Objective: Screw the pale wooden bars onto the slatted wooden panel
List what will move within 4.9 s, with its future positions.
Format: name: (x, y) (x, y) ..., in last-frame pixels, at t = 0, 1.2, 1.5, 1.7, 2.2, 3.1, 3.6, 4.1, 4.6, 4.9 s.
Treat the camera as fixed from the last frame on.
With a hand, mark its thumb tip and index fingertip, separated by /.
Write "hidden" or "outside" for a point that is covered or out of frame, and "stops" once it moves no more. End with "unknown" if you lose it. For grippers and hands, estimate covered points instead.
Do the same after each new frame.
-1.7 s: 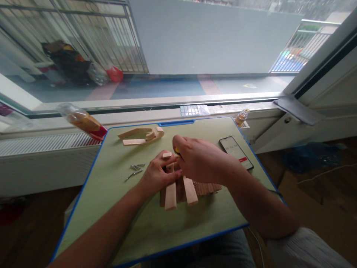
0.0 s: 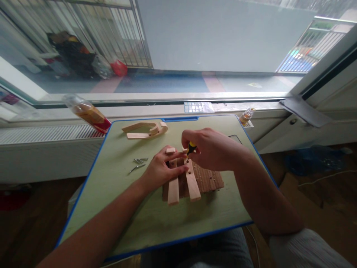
right hand: (195, 154)/(188, 151) (189, 147)/(189, 145) (189, 146)/(191, 144) (192, 154)/(189, 149) (187, 145)/(190, 146) (185, 148)/(189, 146) (194, 152)/(185, 148) (186, 148)/(194, 146) (188, 153)/(191, 148) (187, 152)/(196, 151)

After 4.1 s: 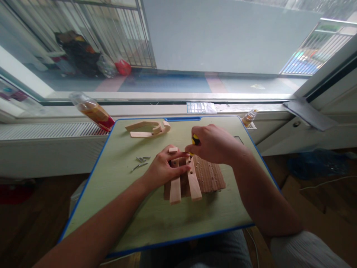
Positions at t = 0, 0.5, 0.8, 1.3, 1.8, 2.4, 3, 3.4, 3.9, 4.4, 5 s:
left hand: (189, 168)/(188, 156) (189, 168)/(189, 156) (189, 168)/(189, 156) (189, 168)/(189, 156) (188, 169)/(189, 158) (196, 161)/(196, 149) (196, 158)/(198, 149) (197, 160)/(198, 152) (197, 158)/(198, 149) (196, 158)/(197, 150) (197, 159)/(196, 151)
right hand: (190, 147)/(197, 145) (192, 153)/(194, 148) (191, 151)/(199, 150) (189, 149)/(198, 149) (189, 149)/(200, 149) (192, 149)/(193, 147) (199, 146)/(191, 145) (193, 145)/(201, 145) (190, 142)/(203, 144) (198, 147)/(193, 144) (188, 143)/(200, 145)

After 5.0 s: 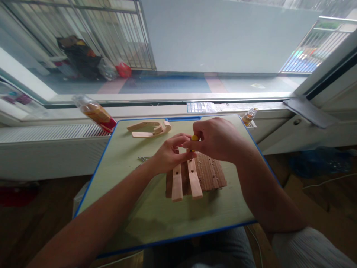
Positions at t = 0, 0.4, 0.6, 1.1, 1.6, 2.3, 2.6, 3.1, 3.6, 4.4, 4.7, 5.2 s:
right hand: (188, 140)/(200, 143) (197, 146)/(187, 141) (198, 143)/(188, 142) (190, 145)/(194, 143) (184, 142)/(195, 141) (187, 144)/(191, 140) (193, 144)/(192, 143) (191, 143)/(197, 142) (189, 142)/(201, 143) (199, 144)/(194, 141) (194, 144)/(195, 142) (189, 143)/(198, 141)

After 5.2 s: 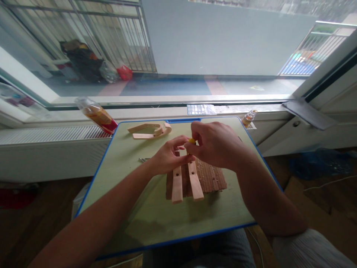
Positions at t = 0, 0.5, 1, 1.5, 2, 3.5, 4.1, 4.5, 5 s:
right hand: (190, 144)/(198, 142) (190, 145)/(194, 142) (196, 146)/(196, 143) (195, 144)/(204, 144) (198, 147)/(193, 142) (192, 146)/(198, 142) (200, 147)/(194, 145) (197, 147)/(201, 145) (192, 145)/(201, 144)

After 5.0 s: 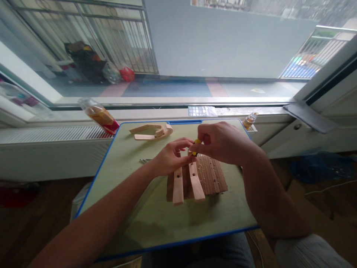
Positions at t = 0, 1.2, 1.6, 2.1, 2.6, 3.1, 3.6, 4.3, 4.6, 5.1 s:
right hand: (194, 147)/(203, 146) (195, 147)/(201, 146) (193, 146)/(205, 145) (203, 146)/(196, 146) (196, 147)/(203, 147) (194, 149)/(202, 145) (201, 147)/(195, 147) (192, 146)/(205, 147) (195, 149)/(195, 141) (197, 149)/(200, 148)

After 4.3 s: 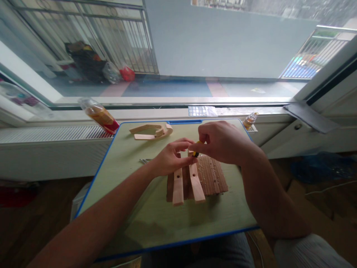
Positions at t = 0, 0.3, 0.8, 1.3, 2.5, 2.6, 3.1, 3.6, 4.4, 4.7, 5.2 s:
left hand: (199, 160)/(199, 155) (198, 159)/(197, 156) (198, 161)/(199, 156) (198, 161)/(198, 157) (198, 162)/(199, 156) (198, 162)/(199, 155) (198, 162)/(198, 157) (192, 162)/(200, 150) (193, 162)/(200, 151) (193, 162)/(198, 153) (198, 162)/(200, 158)
right hand: (192, 146)/(205, 147) (195, 149)/(195, 141) (197, 149)/(200, 148) (193, 148)/(202, 147) (194, 146)/(202, 146) (194, 145)/(203, 145) (195, 150)/(196, 144) (200, 147)/(200, 147) (192, 147)/(202, 147) (191, 145)/(202, 147) (193, 152)/(197, 146)

